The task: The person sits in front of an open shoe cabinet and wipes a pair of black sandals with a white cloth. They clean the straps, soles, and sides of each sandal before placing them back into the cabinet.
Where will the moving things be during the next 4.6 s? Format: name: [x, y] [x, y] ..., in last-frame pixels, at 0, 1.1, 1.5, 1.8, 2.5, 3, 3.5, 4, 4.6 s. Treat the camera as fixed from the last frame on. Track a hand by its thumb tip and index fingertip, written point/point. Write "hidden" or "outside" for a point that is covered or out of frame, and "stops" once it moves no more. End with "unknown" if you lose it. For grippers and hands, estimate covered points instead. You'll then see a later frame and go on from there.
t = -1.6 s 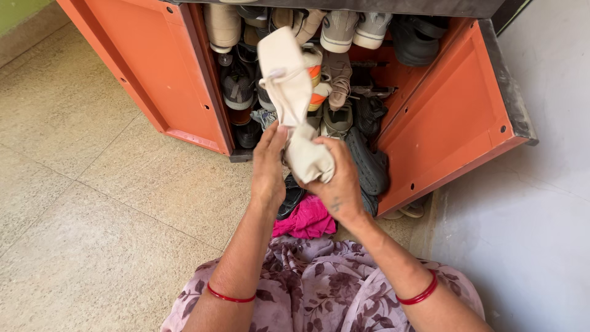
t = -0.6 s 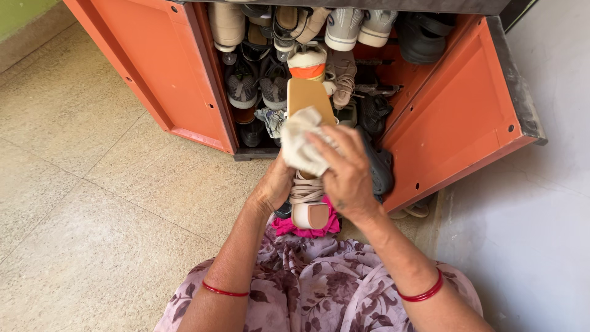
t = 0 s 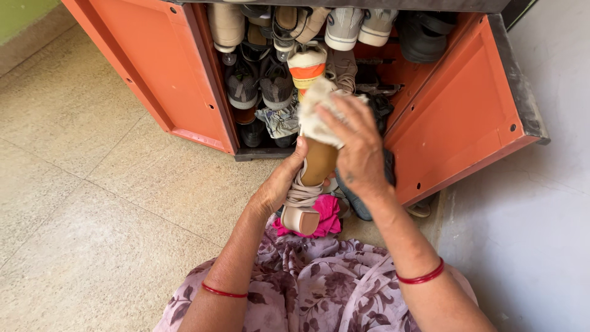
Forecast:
beige strappy heeled sandal: [315, 161] [253, 118] [251, 123] [256, 122] [284, 126] [303, 139] [306, 143] [312, 145] [304, 143]
white cloth: [322, 112] [305, 144] [299, 138] [335, 128] [331, 120] [340, 107] [345, 104] [342, 112] [352, 107]
left hand: [298, 138]/[329, 164] [210, 108]/[253, 96] [201, 123]/[242, 104] [204, 120]/[246, 101] [249, 108]/[296, 116] [272, 114]/[316, 120] [286, 127]/[321, 143] [293, 129]/[328, 144] [260, 117]/[321, 128]
right hand: [341, 123]/[318, 113] [314, 153]/[307, 140] [292, 159]/[301, 145] [326, 133]/[328, 125] [332, 134]/[342, 102] [338, 118]/[346, 93] [352, 104]/[351, 83] [347, 109]/[340, 93] [365, 110]/[357, 96]

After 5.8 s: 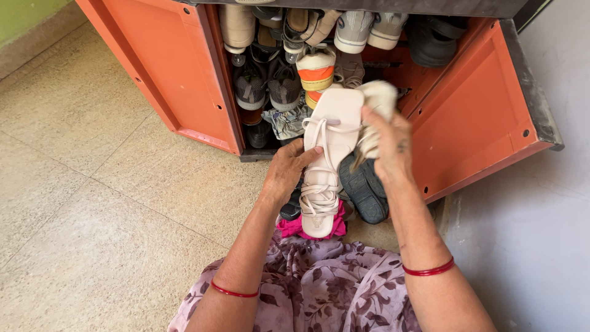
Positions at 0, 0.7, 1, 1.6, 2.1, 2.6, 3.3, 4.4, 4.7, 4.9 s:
beige strappy heeled sandal: [325, 159] [320, 154] [316, 151] [291, 129] [283, 128] [297, 131] [369, 136] [359, 88] [351, 83] [347, 84]
white cloth: [376, 113] [346, 111] [306, 137] [301, 159] [329, 136] [353, 156] [364, 186] [374, 115] [360, 107] [355, 107]
left hand: [320, 147]/[322, 146] [313, 146]/[311, 135] [298, 147]/[300, 125] [283, 128]/[276, 117] [270, 128]/[266, 118] [281, 127]/[281, 122] [338, 131]/[341, 122] [368, 129]/[350, 109] [360, 128]/[339, 111] [355, 129]/[336, 107]
right hand: [365, 114]/[364, 112] [355, 123]/[349, 101] [320, 151]/[313, 135] [316, 166]/[299, 154] [337, 147]/[331, 132] [351, 153]/[348, 146] [357, 181]/[356, 175] [365, 108]/[366, 105] [351, 108]/[356, 99] [348, 104]/[351, 95]

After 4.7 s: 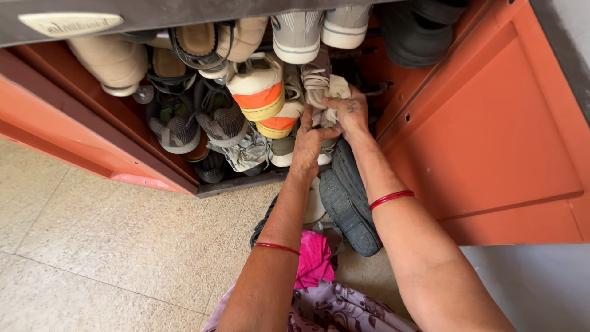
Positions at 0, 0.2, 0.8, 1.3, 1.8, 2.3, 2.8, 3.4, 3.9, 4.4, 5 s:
white cloth: [335, 97] [328, 98] [320, 138] [296, 179] [289, 180] [284, 182] [288, 177] [295, 177] [310, 151] [276, 187] [289, 179]
black sandal: [265, 224] [265, 224] [265, 224] [265, 224] [269, 172] [274, 168] [266, 156] [264, 176] [260, 194] [256, 202] [259, 214]
left hand: [337, 132]/[308, 106] [330, 134]/[304, 101] [296, 159]/[304, 136] [265, 187]/[265, 182] [277, 178]/[286, 183] [267, 180]/[278, 187] [273, 173]/[269, 178] [265, 180]/[269, 186] [276, 198]/[271, 194] [279, 201]/[280, 188] [277, 192]/[278, 181]
right hand: [324, 100]/[329, 86] [319, 94]/[323, 82] [326, 133]/[321, 128] [295, 184]/[295, 172] [284, 189]/[285, 177] [282, 194]/[282, 180] [290, 191]/[287, 176] [302, 189]/[298, 183] [311, 157]/[310, 145] [298, 206]/[273, 185] [311, 190]/[282, 178]

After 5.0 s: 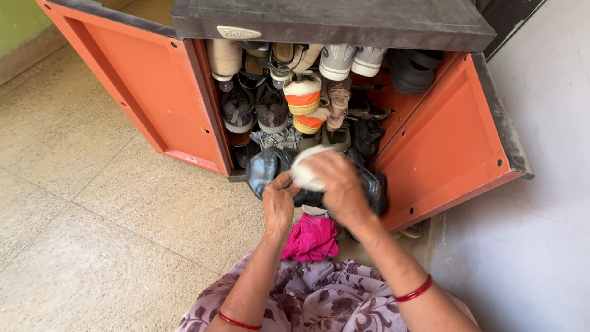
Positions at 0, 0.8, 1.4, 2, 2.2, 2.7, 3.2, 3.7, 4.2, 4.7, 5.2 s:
white cloth: [311, 168] [330, 161] [294, 176] [303, 167] [347, 131] [332, 151] [317, 160] [340, 140] [340, 129] [339, 171] [309, 147]
black sandal: [300, 177] [295, 164] [320, 153] [310, 143] [303, 156] [303, 159] [303, 158] [300, 155] [298, 155] [300, 151] [282, 140]
left hand: [298, 182]/[299, 173] [290, 169]/[283, 156] [278, 167]/[288, 157] [282, 166]/[286, 159] [290, 160]/[292, 159] [298, 161]/[295, 150] [302, 164]/[301, 147] [300, 158]/[293, 145] [309, 166]/[299, 148] [310, 165]/[306, 150] [296, 163]/[300, 149]
right hand: [329, 179]/[305, 167] [351, 177]/[324, 150] [312, 181]/[289, 172] [309, 179]/[295, 173] [355, 146]/[337, 135] [354, 154]/[338, 147] [342, 163]/[324, 145] [368, 148]/[347, 122] [361, 149]/[347, 114] [354, 158]/[336, 162] [324, 179]/[311, 147]

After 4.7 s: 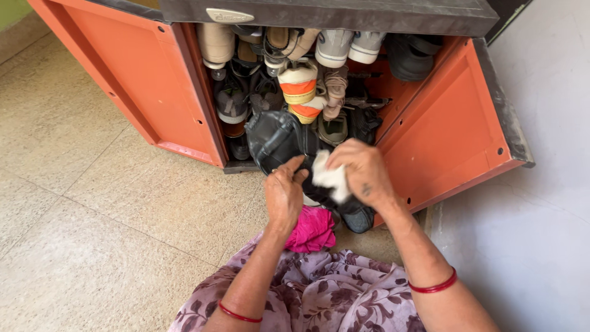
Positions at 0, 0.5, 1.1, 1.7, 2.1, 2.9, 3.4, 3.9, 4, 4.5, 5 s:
white cloth: [330, 174] [304, 152] [316, 147] [325, 149] [307, 151] [299, 165] [313, 170] [324, 162] [325, 163] [332, 160] [341, 148]
black sandal: [297, 157] [281, 147] [282, 159] [286, 158] [281, 155] [287, 137] [282, 140] [308, 190] [305, 191] [304, 200] [282, 188]
left hand: [305, 169]/[301, 156] [293, 167]/[297, 155] [284, 165]/[279, 152] [275, 161]/[274, 151] [280, 163]/[276, 151] [264, 164]/[267, 164] [279, 163]/[280, 161] [320, 185]/[305, 146] [319, 179]/[304, 151] [312, 168]/[295, 138] [286, 149]/[274, 158]
right hand: [343, 163]/[327, 166] [317, 180]/[305, 151] [312, 173]/[304, 152] [318, 164]/[309, 151] [328, 163]/[308, 144] [294, 192]/[295, 161] [308, 183]/[311, 161] [325, 173]/[321, 154] [325, 173]/[321, 153] [325, 170]/[328, 152] [349, 161]/[345, 142]

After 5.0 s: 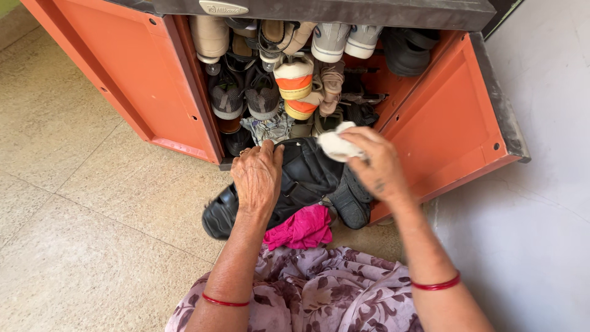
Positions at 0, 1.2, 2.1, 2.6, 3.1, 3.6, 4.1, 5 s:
white cloth: [338, 144] [338, 172] [333, 194] [332, 156] [333, 157] [339, 150] [321, 154] [302, 182]
black sandal: [278, 184] [265, 193] [273, 145] [303, 176] [306, 170] [308, 165] [310, 191] [297, 187]
left hand: [282, 145]/[270, 154] [298, 164]/[283, 165] [312, 191]/[311, 171] [313, 191]/[314, 166] [317, 196]/[315, 173] [309, 184]/[311, 164] [296, 152]/[307, 168] [286, 151]/[302, 163]
right hand: [346, 157]/[342, 138] [336, 186]/[323, 162] [325, 164]/[328, 180] [343, 153]/[345, 130] [344, 152]/[333, 141] [342, 156]/[329, 155] [329, 163]/[332, 145] [311, 180]/[301, 166]

